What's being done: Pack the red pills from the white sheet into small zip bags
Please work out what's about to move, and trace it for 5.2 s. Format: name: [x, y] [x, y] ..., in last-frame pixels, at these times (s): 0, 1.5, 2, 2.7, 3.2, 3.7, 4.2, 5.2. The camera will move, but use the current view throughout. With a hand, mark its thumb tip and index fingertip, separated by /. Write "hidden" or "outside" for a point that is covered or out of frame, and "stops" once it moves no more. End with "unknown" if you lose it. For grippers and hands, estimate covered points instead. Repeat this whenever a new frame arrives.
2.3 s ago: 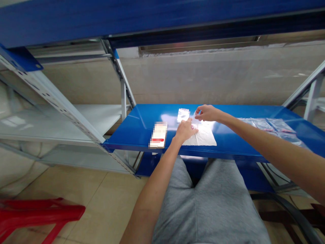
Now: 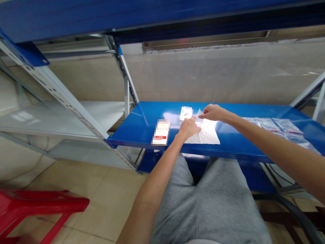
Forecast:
small clear zip bag: [263, 141] [263, 141] [263, 141] [271, 137] [265, 139] [244, 131] [238, 140] [247, 140]
left hand: [199, 128]/[196, 121] [193, 110]/[197, 106] [196, 117]/[195, 116] [256, 136]/[252, 134] [259, 145]/[255, 144] [236, 139]/[234, 130] [212, 131]/[213, 128] [237, 140]/[233, 139]
right hand: [200, 117]/[205, 119] [204, 117]/[202, 114] [197, 119]/[196, 117] [266, 131]/[263, 131] [263, 141]/[268, 147] [235, 130]/[230, 130] [223, 134]/[218, 135] [236, 134]/[236, 141]

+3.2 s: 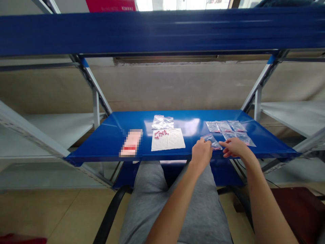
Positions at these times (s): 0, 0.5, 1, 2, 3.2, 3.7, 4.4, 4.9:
small clear zip bag: [212, 142] [189, 138] [184, 145] [187, 145] [184, 144] [184, 144] [183, 144] [180, 141]
left hand: [213, 147]/[211, 146] [190, 145]/[189, 137] [172, 139]/[174, 136] [189, 145]/[187, 145] [182, 143]/[183, 145] [180, 141]/[181, 142] [184, 144]/[187, 143] [177, 140]/[176, 139]
right hand: [217, 142]/[221, 147] [188, 137]/[188, 137] [179, 141]/[178, 142] [184, 141]/[188, 147] [186, 143]/[190, 151] [189, 145]/[195, 151] [184, 138]/[190, 147] [183, 144]/[183, 141]

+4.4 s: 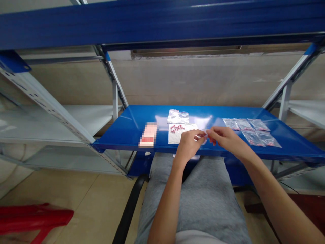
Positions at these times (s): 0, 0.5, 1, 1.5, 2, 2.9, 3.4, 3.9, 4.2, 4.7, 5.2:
small clear zip bag: [204, 137] [200, 134] [201, 130] [191, 116] [184, 118] [183, 119] [183, 118] [184, 118] [189, 118] [187, 114] [185, 116]
left hand: [205, 137]/[209, 136] [199, 133]/[197, 132] [178, 129]/[177, 126] [180, 126]/[180, 117] [189, 131]/[184, 116] [188, 129]/[181, 117] [188, 128]/[181, 118] [188, 128]/[181, 117] [188, 127]/[186, 114] [180, 110]/[183, 104] [179, 115]/[183, 109]
right hand: [207, 131]/[212, 140] [205, 137]/[203, 135] [205, 133]/[206, 132] [196, 118]/[194, 117] [191, 119]/[187, 119] [185, 122]/[184, 119] [184, 121]/[185, 117] [185, 118]/[189, 119] [185, 110]/[189, 113] [192, 115]/[191, 106] [189, 117]/[186, 115]

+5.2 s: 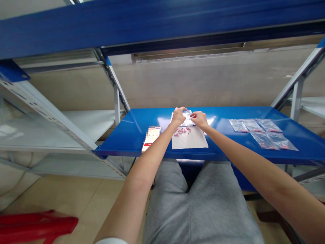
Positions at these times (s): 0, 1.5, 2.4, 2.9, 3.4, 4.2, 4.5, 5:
small clear zip bag: [238, 125] [236, 126] [223, 143] [220, 141] [223, 140] [218, 138] stops
left hand: [182, 117]/[187, 111] [226, 129]/[227, 120] [223, 138]/[225, 135] [227, 141]/[221, 133] [225, 140]/[223, 136] [224, 141]/[223, 142] [217, 140]/[219, 141] [219, 141]/[220, 143]
right hand: [192, 119]/[189, 117] [232, 134]/[227, 134] [222, 134]/[225, 137] [219, 137]/[224, 141] [221, 136]/[225, 141] [218, 139]/[219, 142] [219, 139]/[219, 141] [216, 140]/[218, 143]

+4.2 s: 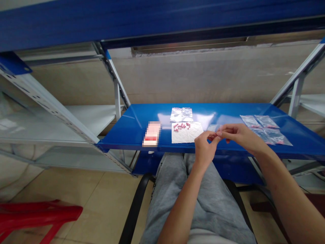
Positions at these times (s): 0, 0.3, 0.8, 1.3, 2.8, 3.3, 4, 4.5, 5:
small clear zip bag: [216, 131] [215, 131] [213, 130] [214, 131] [214, 130] [213, 129] [215, 120] [207, 124] [205, 125]
left hand: [221, 136]/[221, 136] [215, 134]/[217, 135] [217, 136]/[218, 137] [217, 136]/[216, 137] [214, 135]/[215, 137] [212, 134]/[213, 136] [212, 124]/[217, 122] [207, 127]/[212, 125] [202, 128]/[208, 128]
right hand: [216, 133]/[217, 136] [218, 133]/[217, 135] [214, 134]/[216, 138] [215, 135]/[216, 138] [215, 132]/[216, 136] [212, 131]/[215, 134] [214, 123]/[215, 127] [207, 125]/[208, 131] [204, 126]/[205, 132]

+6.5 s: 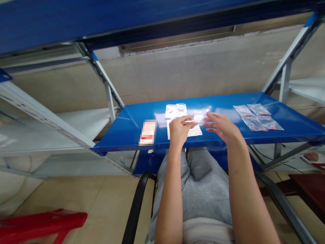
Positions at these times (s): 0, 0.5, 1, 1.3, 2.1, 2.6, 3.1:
small clear zip bag: [200, 117] [194, 125] [198, 111] [190, 111] [188, 114] stops
left hand: [197, 122]/[195, 118] [192, 130]/[190, 123] [178, 114]/[180, 111] [191, 124]/[186, 109] [192, 123]/[188, 110] stops
right hand: [206, 113]/[205, 116] [197, 123]/[200, 125] [201, 113]/[202, 114] [195, 111]/[194, 113] [193, 110]/[192, 110] [192, 110]/[192, 110] [188, 112]/[189, 110]

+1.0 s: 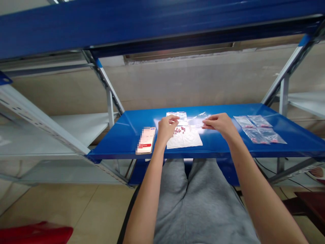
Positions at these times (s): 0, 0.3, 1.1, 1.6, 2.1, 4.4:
small clear zip bag: [199, 121] [191, 120] [188, 123] stops
left hand: [178, 123]/[181, 120] [191, 134]/[186, 117] [193, 133]/[189, 119] [193, 132]/[189, 120] [192, 131]/[189, 121] [191, 132]/[187, 119]
right hand: [201, 122]/[203, 123] [196, 120]/[195, 122] [194, 119]/[192, 119] [193, 119]/[192, 119] [188, 121]/[189, 119] [187, 121]/[191, 122]

